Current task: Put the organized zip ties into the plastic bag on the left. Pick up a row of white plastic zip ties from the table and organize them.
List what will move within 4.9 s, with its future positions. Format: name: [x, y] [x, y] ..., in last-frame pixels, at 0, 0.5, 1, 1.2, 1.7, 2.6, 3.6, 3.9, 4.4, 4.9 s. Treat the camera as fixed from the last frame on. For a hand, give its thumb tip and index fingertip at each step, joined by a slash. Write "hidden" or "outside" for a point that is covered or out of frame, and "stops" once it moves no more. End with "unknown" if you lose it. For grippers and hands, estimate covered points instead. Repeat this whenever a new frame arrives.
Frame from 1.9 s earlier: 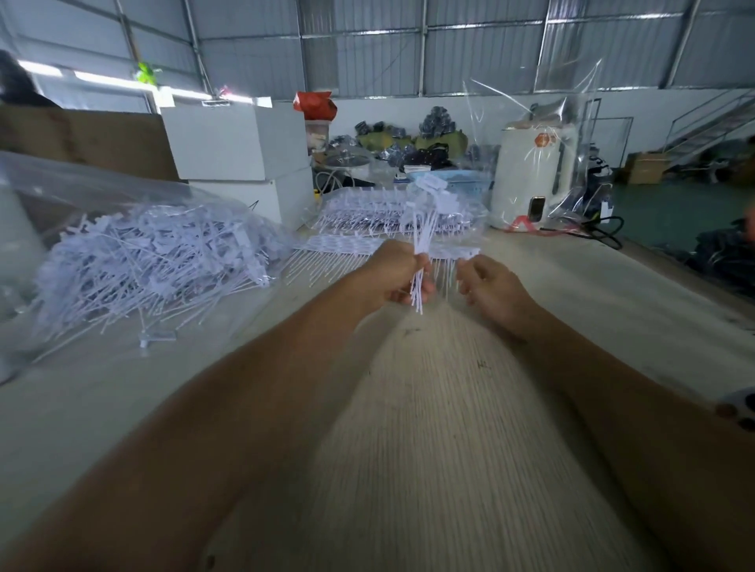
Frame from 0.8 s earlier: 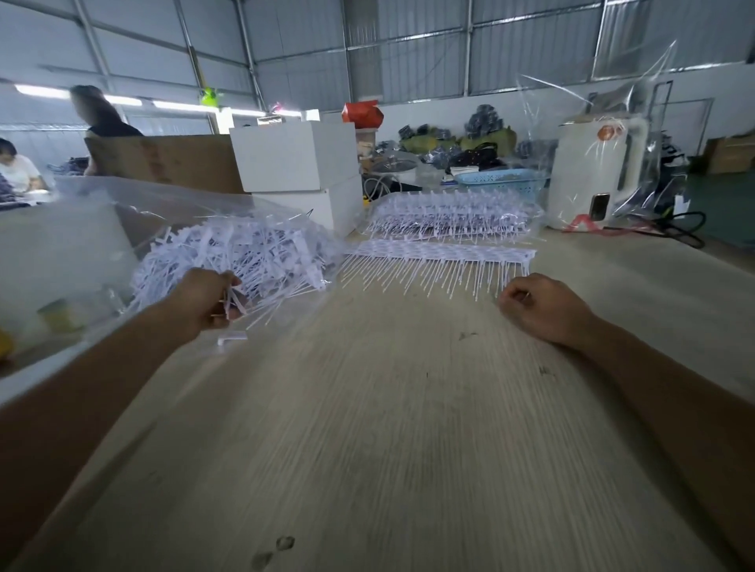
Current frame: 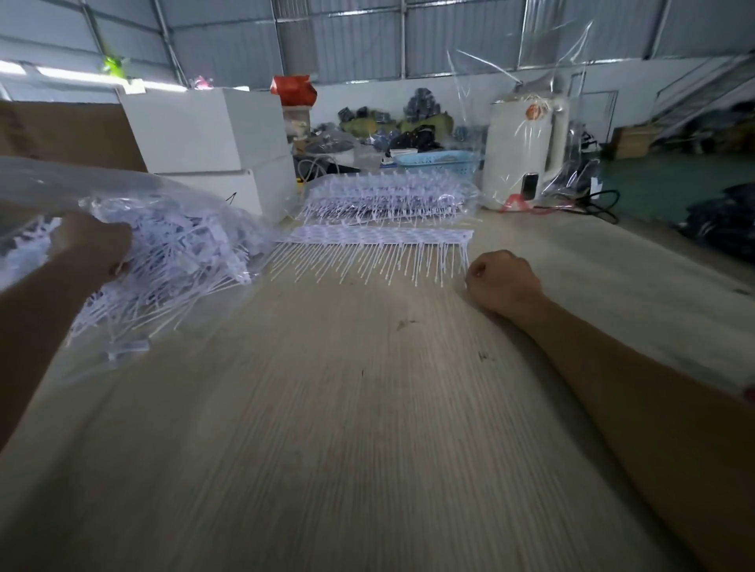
row of white zip ties: hidden hidden hidden hidden hidden [391, 219] [436, 256] [399, 302] [390, 309] [385, 310]
right hand: [475, 276]/[471, 278] [478, 279]/[481, 276] [476, 273]/[478, 275] [488, 266]/[487, 267] [488, 257]/[484, 261] [469, 275]/[462, 261] [506, 231]/[497, 237] [477, 237]/[465, 242] [462, 263]/[456, 265] [452, 250]/[444, 249]

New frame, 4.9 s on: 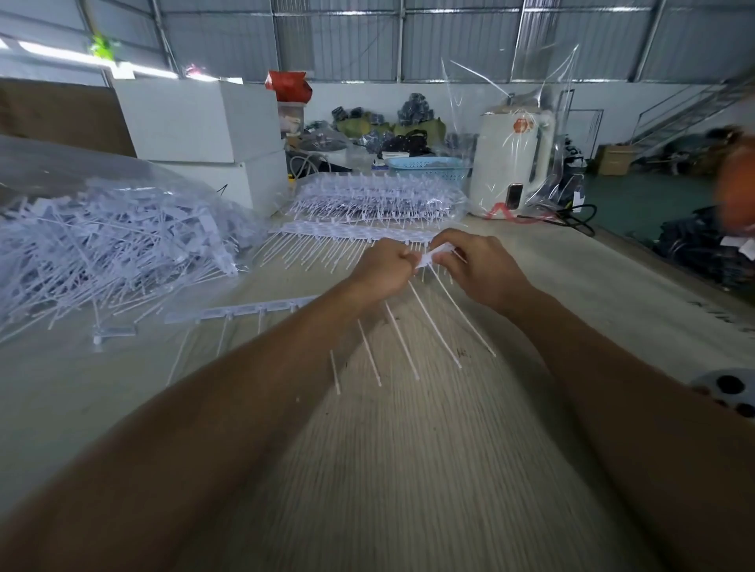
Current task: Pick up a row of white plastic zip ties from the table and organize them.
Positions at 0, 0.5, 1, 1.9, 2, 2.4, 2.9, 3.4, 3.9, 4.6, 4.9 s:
row of white zip ties: [372, 307] [364, 312] [364, 304] [373, 289] [373, 295] [377, 297] [377, 299] [379, 295] [375, 295] [368, 295] [366, 299]
left hand: [417, 253]/[414, 276] [431, 273]/[426, 292] [424, 258]/[418, 252] [421, 240]/[425, 261] [425, 243]/[430, 267] [422, 245]/[426, 275] [413, 270]/[428, 277] [418, 252]/[425, 265] [413, 246]/[420, 256] [413, 256]/[423, 270] [414, 267]/[425, 276]
right hand: [438, 252]/[431, 251] [471, 223]/[470, 229] [427, 262]/[430, 272] [432, 248]/[437, 242] [439, 242]/[443, 240] [439, 237]/[437, 241] [441, 248]/[440, 217] [436, 241]/[434, 242] [433, 241]/[435, 262] [415, 249]/[433, 284] [412, 261]/[434, 288]

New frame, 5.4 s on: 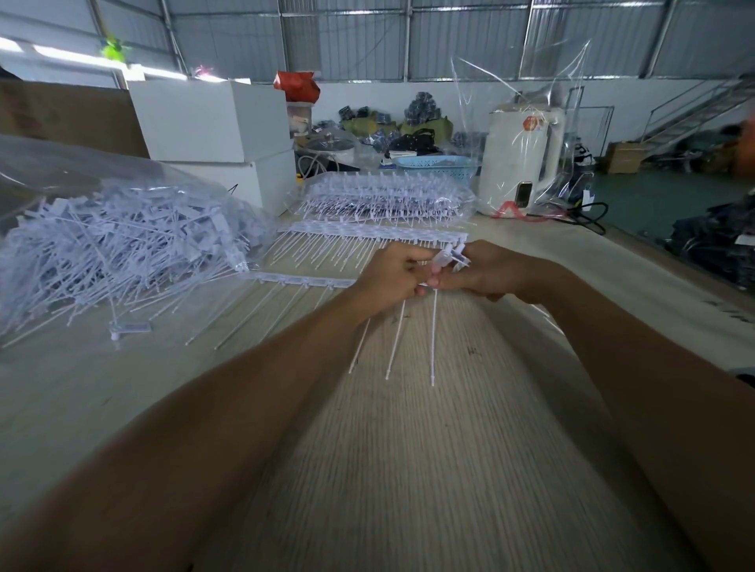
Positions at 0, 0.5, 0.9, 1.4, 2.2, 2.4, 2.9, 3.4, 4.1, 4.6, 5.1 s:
row of white zip ties: [375, 297] [376, 296] [375, 292] [387, 281] [382, 279] [392, 281] [387, 297] [398, 291] [407, 280] [404, 268] [407, 284]
left hand: [435, 269]/[447, 268] [435, 270]/[451, 254] [426, 258]/[415, 271] [416, 231]/[417, 234] [405, 245]/[405, 258] [409, 246]/[411, 265] [427, 251]/[424, 278] [413, 257]/[426, 255] [416, 246]/[422, 257] [406, 250]/[416, 259] [414, 250]/[418, 268]
right hand: [427, 277]/[433, 280] [426, 297]/[424, 284] [437, 277]/[454, 283] [422, 254]/[438, 272] [437, 248]/[442, 247] [436, 253]/[448, 255] [475, 235]/[476, 264] [448, 236]/[448, 259] [442, 237]/[441, 254] [434, 243]/[429, 256] [444, 244]/[450, 269]

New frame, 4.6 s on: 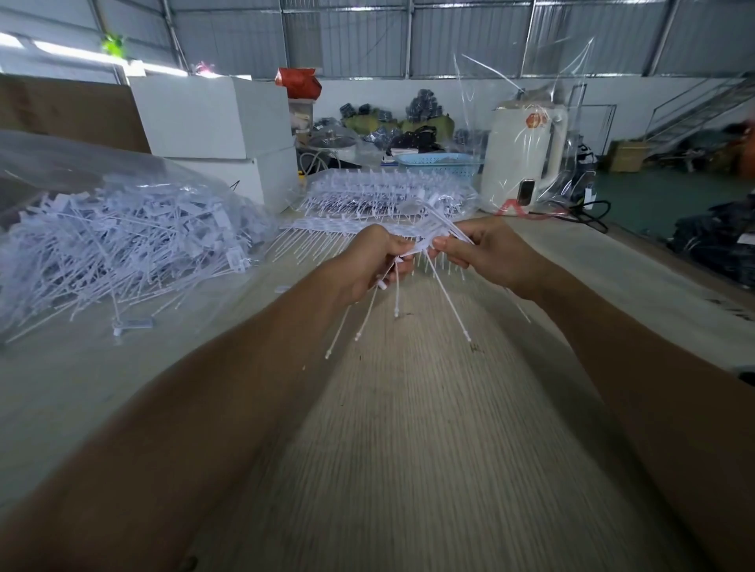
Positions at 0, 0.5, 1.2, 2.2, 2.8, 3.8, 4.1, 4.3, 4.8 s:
row of white zip ties: [407, 265] [410, 282] [396, 296] [398, 299] [403, 291] [418, 268] [410, 265] [408, 257] [404, 298]
left hand: [409, 248]/[419, 257] [417, 247]/[421, 265] [422, 246]/[421, 264] [424, 255]/[425, 271] [421, 250]/[426, 260] [417, 240]/[424, 250] [406, 250]/[411, 257] [404, 254]/[410, 259] [418, 262]/[427, 274]
right hand: [437, 241]/[432, 254] [447, 242]/[453, 267] [521, 198]/[504, 228] [482, 201]/[462, 214] [451, 237]/[444, 247] [448, 229]/[445, 245] [442, 235]/[449, 261] [441, 238]/[451, 262] [494, 217]/[487, 241]

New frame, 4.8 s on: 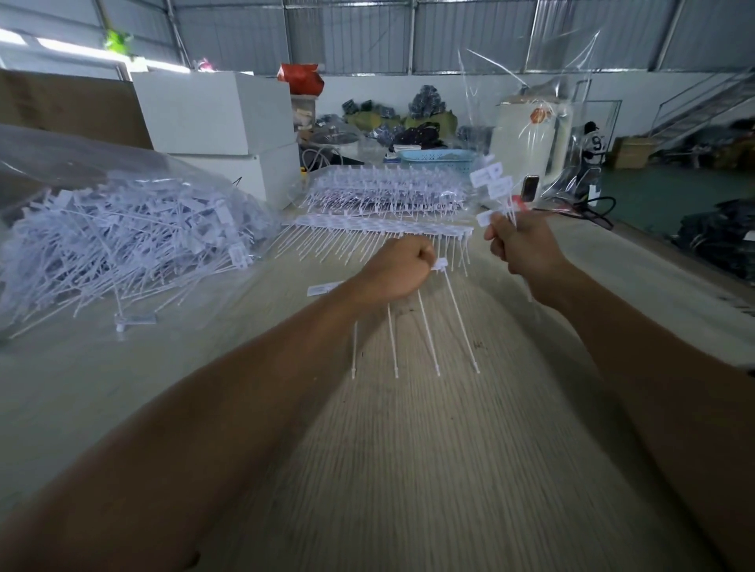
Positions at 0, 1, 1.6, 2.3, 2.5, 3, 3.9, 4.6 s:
row of white zip ties: [407, 295] [418, 307] [417, 302] [414, 281] [417, 265] [417, 257] [414, 261] [427, 258]
left hand: [421, 259]/[430, 271] [475, 267]/[464, 278] [479, 261]/[454, 275] [455, 226]/[443, 244] [417, 218]/[421, 218] [414, 214]/[406, 244] [420, 222]/[422, 247] [424, 229]/[416, 248]
right hand: [498, 213]/[490, 237] [508, 184]/[495, 195] [505, 185]/[491, 194] [487, 193]/[470, 202] [429, 208]/[444, 235] [431, 226]/[433, 232] [491, 227]/[474, 220] [442, 224]/[443, 240]

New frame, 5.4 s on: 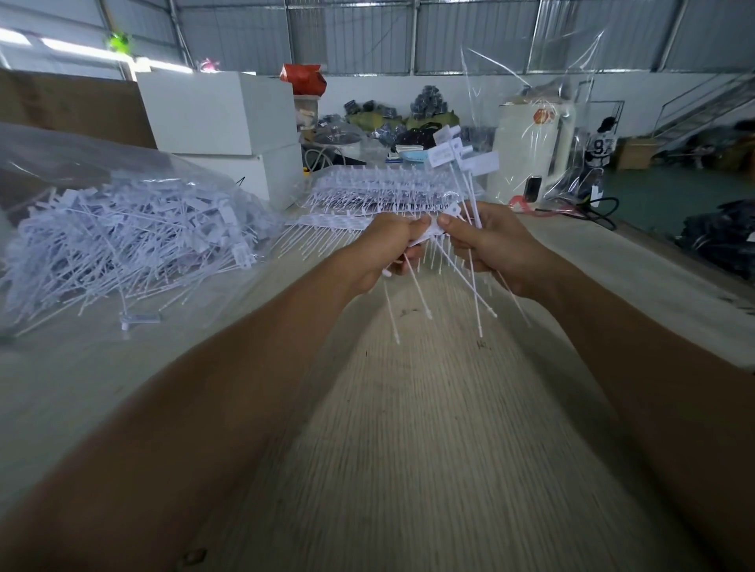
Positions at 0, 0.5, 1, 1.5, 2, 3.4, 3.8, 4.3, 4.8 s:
row of white zip ties: [429, 248] [424, 248] [420, 250] [426, 258] [439, 251] [447, 279] [442, 260] [454, 252] [457, 245]
left hand: [428, 219]/[433, 239] [424, 236]/[415, 251] [423, 234]/[411, 252] [424, 242]/[435, 251] [431, 222]/[431, 257] [443, 264]/[437, 285] [420, 254]/[424, 254] [441, 247]/[442, 233] [432, 231]/[433, 236]
right hand: [438, 216]/[439, 227] [433, 227]/[440, 241] [429, 225]/[447, 244] [433, 218]/[444, 245] [441, 232]/[454, 235] [461, 244]/[473, 250] [436, 249]/[443, 261] [453, 226]/[449, 247] [450, 216]/[460, 226]

